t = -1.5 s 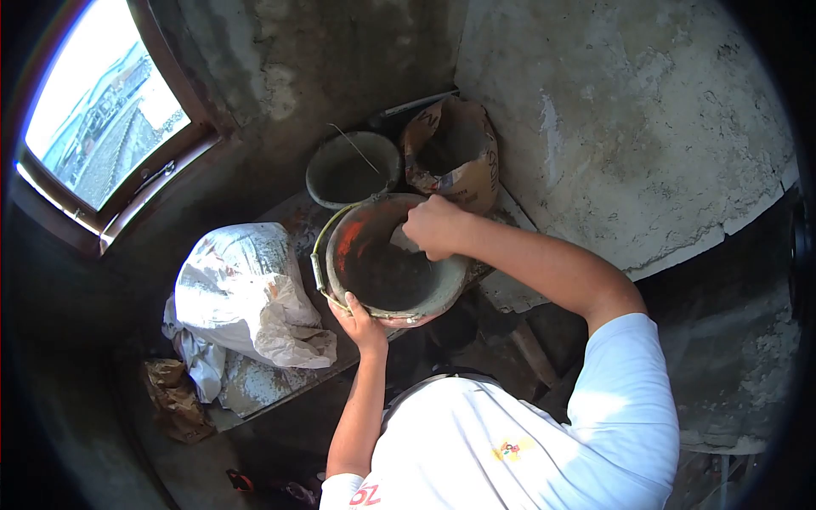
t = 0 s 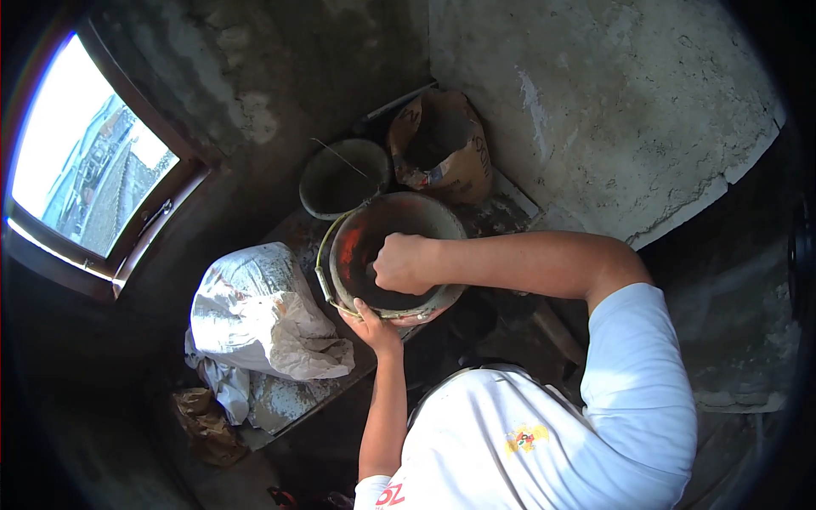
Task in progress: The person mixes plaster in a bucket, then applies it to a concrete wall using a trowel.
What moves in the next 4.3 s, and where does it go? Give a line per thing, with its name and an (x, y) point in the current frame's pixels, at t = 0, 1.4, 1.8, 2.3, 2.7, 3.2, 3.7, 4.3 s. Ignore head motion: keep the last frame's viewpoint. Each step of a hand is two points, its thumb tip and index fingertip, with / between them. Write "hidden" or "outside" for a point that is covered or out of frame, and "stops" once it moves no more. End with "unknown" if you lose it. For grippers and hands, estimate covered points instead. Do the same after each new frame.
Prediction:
orange plaster-coated bucket with yellow handle: (398, 258) (397, 258) (398, 259) (400, 255) (403, 259) (415, 262) (419, 266) (406, 271)
metal trowel with wooden handle: (374, 270) (405, 249) (416, 253) (430, 258) (401, 262) (414, 234) (420, 267) (421, 258)
left hand: (356, 300)/(347, 288) (357, 299)/(346, 288) (356, 300)/(349, 290) (357, 291)/(356, 282) (359, 290)/(352, 282) (375, 296)/(366, 288) (382, 301)/(373, 292) (363, 312)/(357, 302)
right hand: (412, 278)/(406, 273) (419, 249)/(419, 236) (426, 231)/(418, 220) (467, 259)/(461, 252) (438, 280)/(436, 271) (452, 256)/(450, 252) (449, 262)/(444, 254) (451, 261)/(453, 249)

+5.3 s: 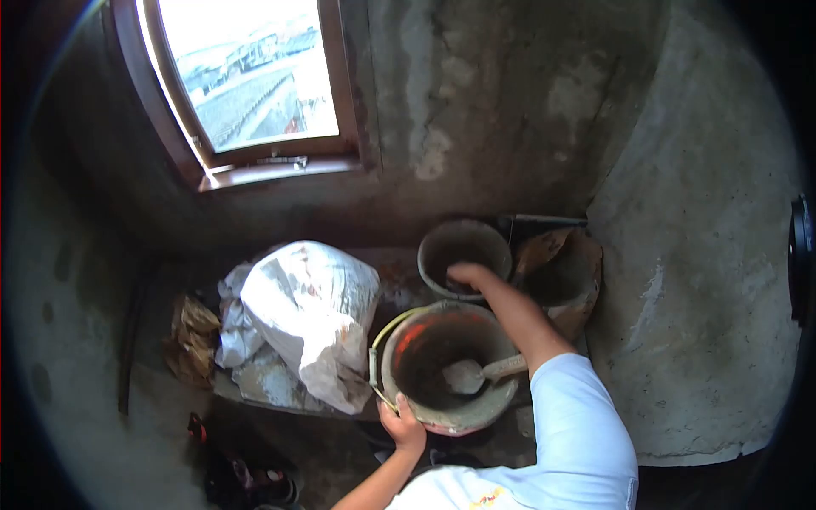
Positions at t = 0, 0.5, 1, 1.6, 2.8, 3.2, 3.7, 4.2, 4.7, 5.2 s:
orange plaster-coated bucket with yellow handle: (449, 366) (449, 368) (447, 370) (445, 370) (443, 372) (457, 372) (467, 374) (479, 380) stops
metal trowel with wooden handle: (479, 374) (479, 374) (479, 374) (479, 374) (477, 375) (493, 372) (480, 396) (487, 373) (481, 368) (494, 349)
left hand: (399, 396)/(400, 388) (402, 395)/(401, 388) (400, 396)/(400, 391) (404, 396)/(399, 390) (404, 391)/(402, 390) (414, 383)/(410, 386) (420, 384)/(418, 379) (432, 392)/(428, 386) (421, 388)/(419, 383) (425, 390)/(423, 385)
right hand: (443, 268)/(445, 271) (447, 339)/(442, 342) (472, 331)/(453, 329) (446, 256)/(455, 264) (508, 384)/(515, 364) (520, 402)/(520, 392) (514, 429)/(510, 419) (516, 410)/(513, 399) (501, 389)/(502, 378) (520, 377)/(521, 368)

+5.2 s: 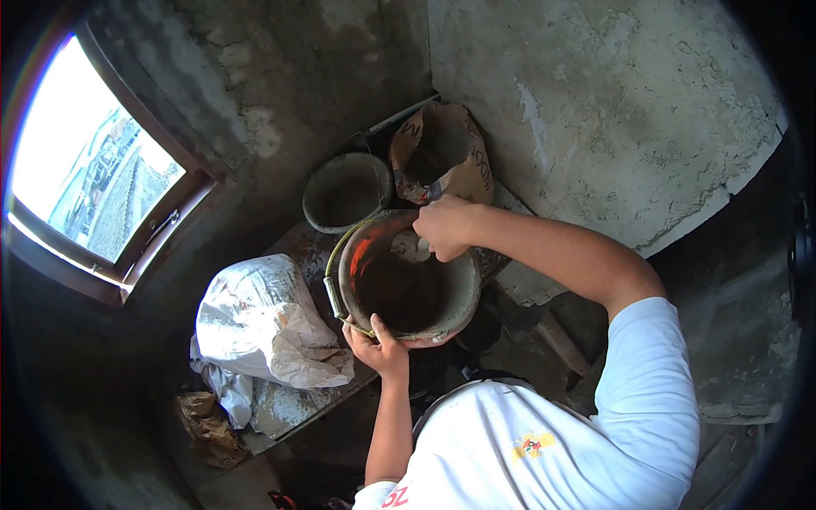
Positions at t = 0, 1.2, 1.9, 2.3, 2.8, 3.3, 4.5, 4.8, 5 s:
orange plaster-coated bucket with yellow handle: (408, 277) (413, 280) (397, 282) (398, 282) (393, 283) stops
metal trowel with wooden handle: (414, 245) (429, 294) (428, 283) (389, 255) (392, 254) hidden (389, 271) (424, 290) (420, 294)
left hand: (374, 317)/(370, 315) (379, 322)/(374, 319) (365, 326)/(364, 324) (367, 326)/(366, 325) (362, 327)/(362, 324) stops
right hand: (446, 250)/(444, 243) (436, 278)/(433, 272) (440, 270)/(439, 260) (427, 271)/(421, 262) (430, 278)/(425, 270) (415, 285)/(408, 273) (408, 268)/(407, 257) (431, 274)/(436, 268) (413, 267)/(410, 256)

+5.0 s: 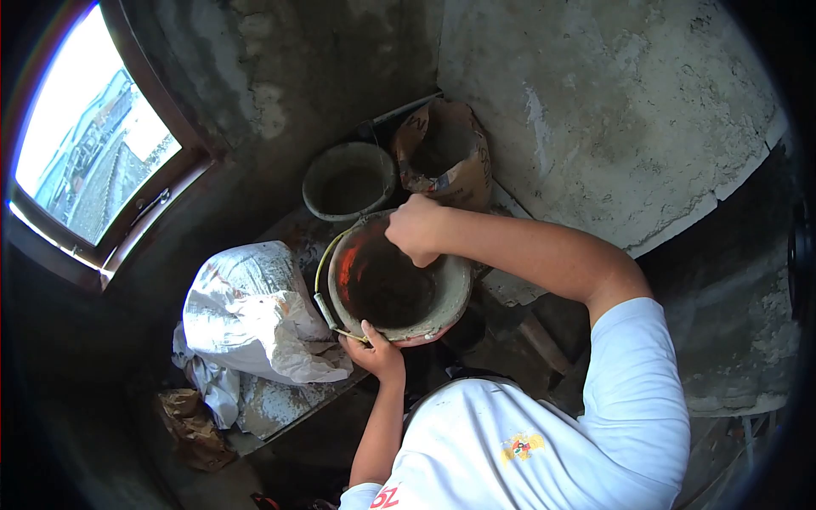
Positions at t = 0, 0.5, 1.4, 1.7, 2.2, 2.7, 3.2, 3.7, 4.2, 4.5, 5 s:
orange plaster-coated bucket with yellow handle: (399, 277) (400, 275) (414, 272) (419, 272) (424, 273) (413, 275) (420, 276) (427, 277) (420, 278) (421, 278) (410, 280)
metal trowel with wooden handle: (429, 284) (420, 292) (424, 276) (438, 246) (439, 279) (428, 286) (421, 268) (431, 245) (433, 287) (413, 274) (433, 254)
left hand: (366, 322)/(362, 319) (351, 310)/(353, 305) (369, 301)/(365, 291) (374, 303)/(369, 293) (384, 306)/(376, 297) (374, 311)/(367, 301) (383, 311)/(375, 300) (387, 312)/(376, 299) (380, 313)/(373, 302) (377, 313)/(373, 304) (363, 317)/(358, 307)
right hand: (425, 256)/(420, 245) (441, 285)/(432, 276) (450, 273)/(443, 265) (457, 251)/(456, 242) (465, 280)/(459, 272) (450, 284)/(445, 274) (446, 273)/(439, 263) (455, 275)/(457, 273) (460, 309)/(458, 302) (432, 304)/(435, 298) (456, 286)/(456, 285)

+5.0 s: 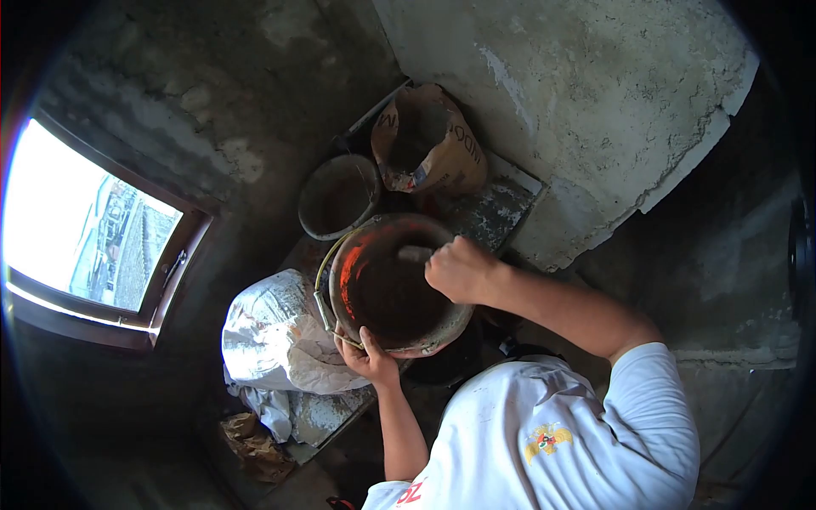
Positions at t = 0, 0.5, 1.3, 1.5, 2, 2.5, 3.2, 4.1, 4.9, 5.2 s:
orange plaster-coated bucket with yellow handle: (402, 284) (404, 284) (383, 291) stops
metal trowel with wooden handle: (417, 254) (412, 260) (403, 270) (423, 284) (437, 290) (454, 298) (505, 286) (446, 297) (508, 265) (472, 248)
left hand: (362, 328)/(357, 320) (370, 327)/(363, 318) (351, 340)/(349, 333) stops
right hand: (447, 281)/(449, 280) (440, 296)/(436, 289) (449, 284)/(434, 270) (479, 283)/(467, 271) (495, 304)/(487, 283) (499, 302)/(493, 283) (525, 302)/(525, 287) (493, 314)/(484, 333) (538, 296)/(538, 302) (505, 292)/(511, 284)

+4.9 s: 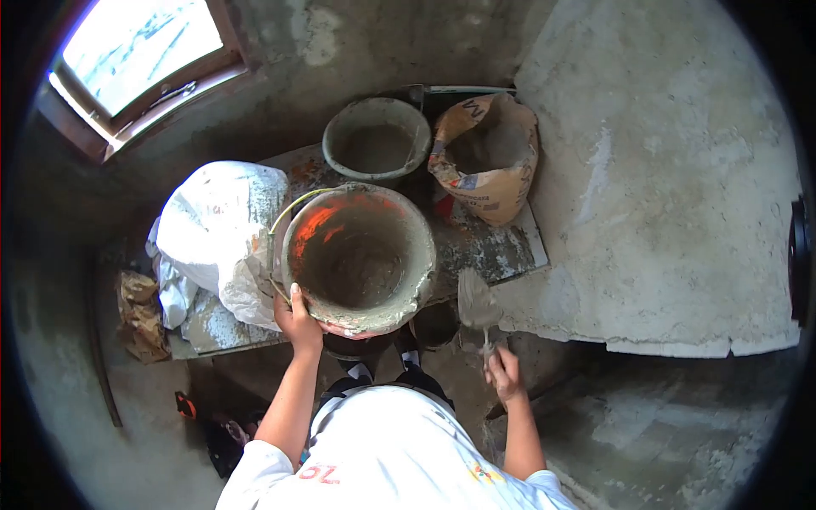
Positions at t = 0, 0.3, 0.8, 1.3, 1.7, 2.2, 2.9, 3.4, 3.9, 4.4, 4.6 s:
metal trowel with wooden handle: (481, 312) (466, 279) (438, 331) (390, 280) (404, 280) (360, 252) (364, 272) (367, 281) (371, 298) (426, 242) (460, 268)
left hand: (295, 286)/(299, 280) (294, 288)/(300, 279) (308, 296)/(310, 286) (307, 301)/(304, 287) (309, 300)/(305, 290) (310, 302)/(306, 290) (315, 306)/(308, 295) (314, 312)/(304, 298) (313, 311)/(303, 298) (304, 300)/(299, 288) (299, 296)/(297, 283)
right hand: (488, 357)/(482, 360) (468, 338)/(475, 333) (428, 394)/(442, 394) (409, 317)/(432, 315) (430, 323)/(453, 317) (387, 301)/(417, 313) (391, 306)/(420, 303) (402, 306)/(428, 288) (402, 291)/(421, 268) (469, 294)/(488, 276) (472, 325)/(483, 313)

